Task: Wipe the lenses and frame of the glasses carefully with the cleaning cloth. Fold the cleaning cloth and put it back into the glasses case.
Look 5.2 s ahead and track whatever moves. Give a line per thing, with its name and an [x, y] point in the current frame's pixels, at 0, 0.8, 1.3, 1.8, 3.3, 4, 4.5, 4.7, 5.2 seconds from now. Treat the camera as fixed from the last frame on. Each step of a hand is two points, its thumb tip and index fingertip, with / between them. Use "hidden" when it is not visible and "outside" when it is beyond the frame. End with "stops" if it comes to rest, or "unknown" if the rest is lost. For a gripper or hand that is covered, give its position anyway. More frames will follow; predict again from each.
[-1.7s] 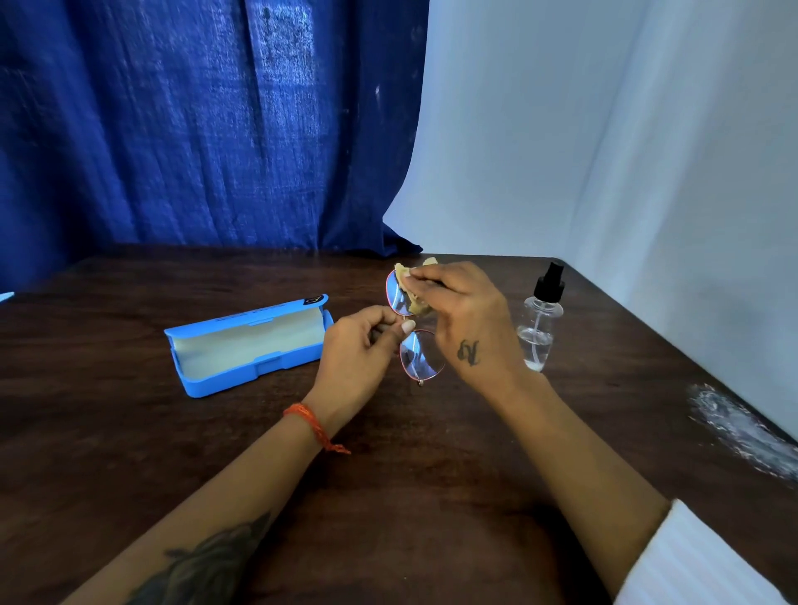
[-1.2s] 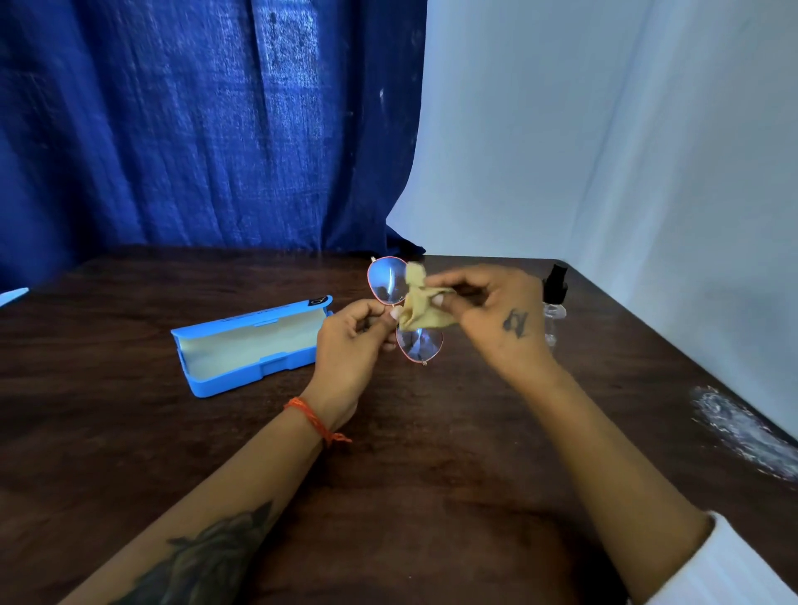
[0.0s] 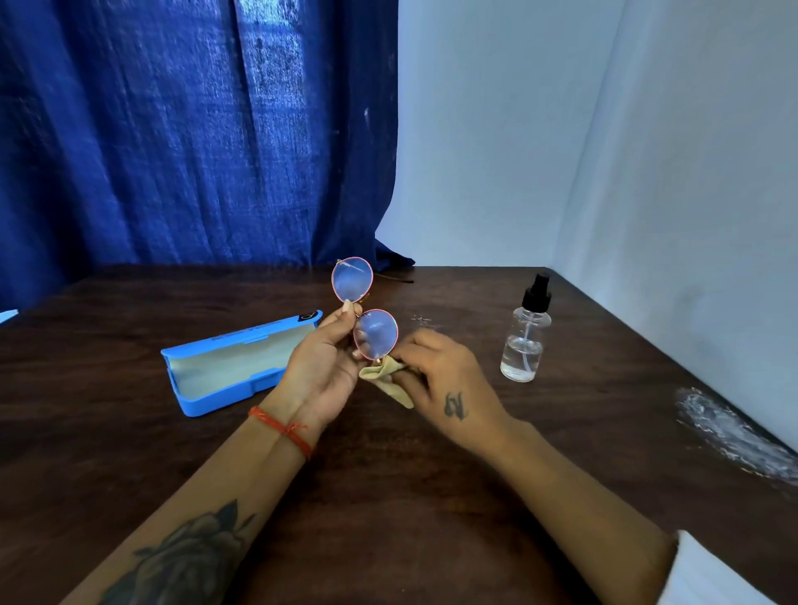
thin metal-framed glasses: [362, 308] [337, 294] [337, 302] [333, 301] [357, 318] [393, 344] [408, 355] [416, 361] [414, 354]
yellow cleaning cloth: [387, 378] [463, 355] [375, 246] [426, 281] [411, 438] stops
left hand: [355, 307]/[362, 304] [337, 299]/[337, 297] [345, 305]/[352, 304] [337, 304]/[344, 303] [350, 294]/[358, 302] [330, 286]/[354, 284] [356, 306]/[369, 302] [377, 346]/[383, 338] [377, 343]/[377, 336]
right hand: [392, 373]/[383, 365] [479, 350]/[462, 343] [387, 258]/[378, 223] [437, 284]/[431, 272] [387, 347]/[379, 357] [452, 317]/[454, 282] [475, 321]/[452, 313] [476, 319]/[454, 309] [441, 344]/[432, 325]

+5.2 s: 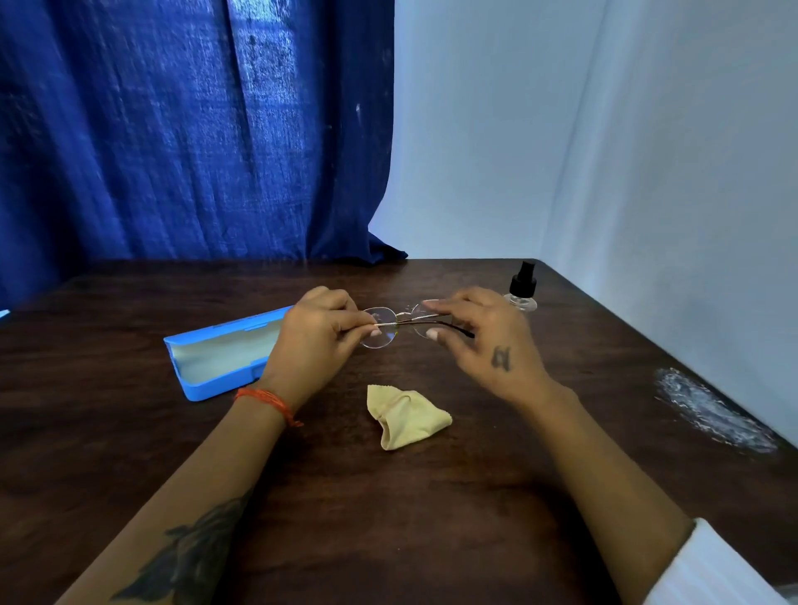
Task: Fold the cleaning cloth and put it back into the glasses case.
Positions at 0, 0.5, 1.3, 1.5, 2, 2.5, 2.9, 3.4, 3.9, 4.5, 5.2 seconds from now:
thin metal-framed glasses: [404, 319] [408, 341] [408, 364] stops
yellow cleaning cloth: [405, 415] [405, 415] [409, 414] [401, 421] [392, 361] [352, 415] [353, 450] [357, 447] [329, 424] [250, 346] [248, 348]
left hand: [371, 328]/[372, 322] [375, 361]/[374, 359] [383, 395]/[375, 385] [378, 396]/[377, 393] [392, 391]/[397, 367] [252, 409]/[295, 388] [275, 459]/[276, 475] [299, 442]/[299, 387] [265, 429]/[262, 427] [185, 359]/[189, 347] [198, 371]/[198, 356]
right hand: [433, 328]/[423, 309] [457, 371]/[444, 362] [406, 361]/[399, 353] [377, 391]/[373, 381] [399, 289]/[398, 294] [439, 389]/[424, 370] [438, 430]/[434, 432] [408, 437]/[406, 397] [392, 420]/[398, 409] [308, 328]/[307, 322] [249, 381]/[260, 345]

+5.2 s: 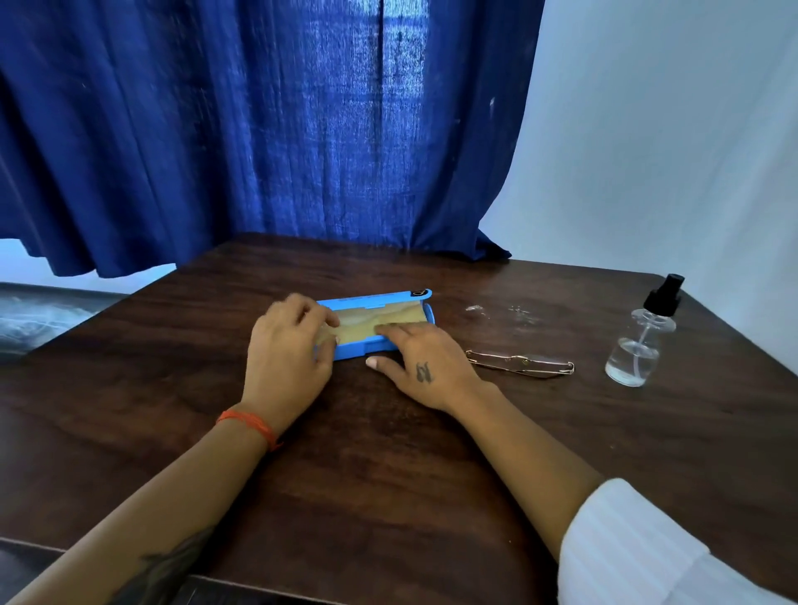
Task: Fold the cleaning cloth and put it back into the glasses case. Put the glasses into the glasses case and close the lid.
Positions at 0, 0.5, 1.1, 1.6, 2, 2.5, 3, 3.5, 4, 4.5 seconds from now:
thin metal-framed glasses: [520, 364] [520, 364] [520, 364] [520, 364] [512, 360] [505, 361] [479, 330] [383, 319] [374, 332] hidden
left hand: [329, 338]/[331, 324] [350, 335]/[352, 310] [350, 293]/[332, 279] [358, 300]/[343, 283] [359, 301]/[344, 286] [358, 301]/[345, 288] [359, 301]/[345, 291] [343, 289]/[348, 293] [345, 291]/[349, 295] [358, 329]/[363, 307]
right hand: [368, 355]/[377, 323] [360, 370]/[359, 324] [349, 388]/[356, 338] [503, 397]/[498, 371] [520, 370]/[508, 358] [508, 354]/[509, 351] [497, 351]/[501, 347] [424, 359]/[412, 348] [395, 339]/[389, 338] [389, 326]/[385, 287]

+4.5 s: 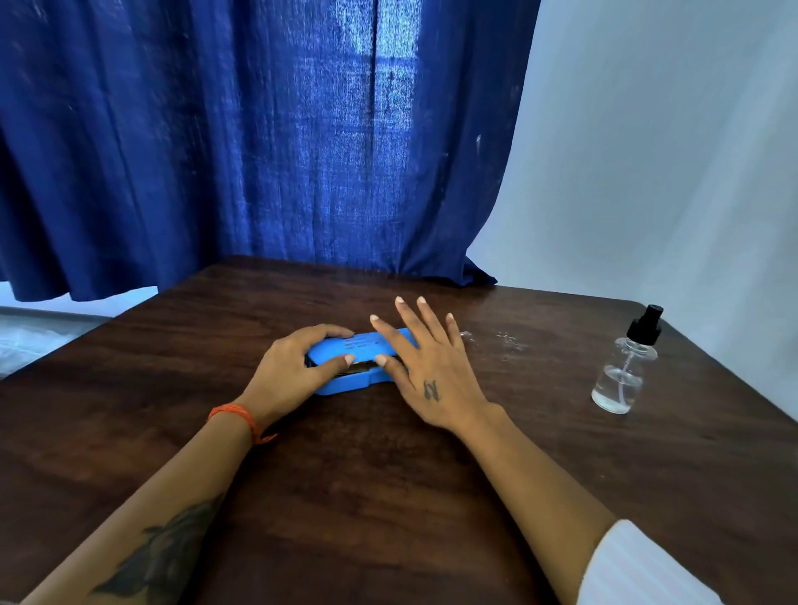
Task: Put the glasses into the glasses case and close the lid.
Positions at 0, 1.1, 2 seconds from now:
blue glasses case: [367, 361] [373, 361] [489, 373]
left hand: [349, 356]/[354, 334] [342, 360]/[316, 323] [447, 369]/[432, 328]
right hand: [380, 354]/[376, 313] [412, 357]/[435, 326] [535, 384]/[557, 353]

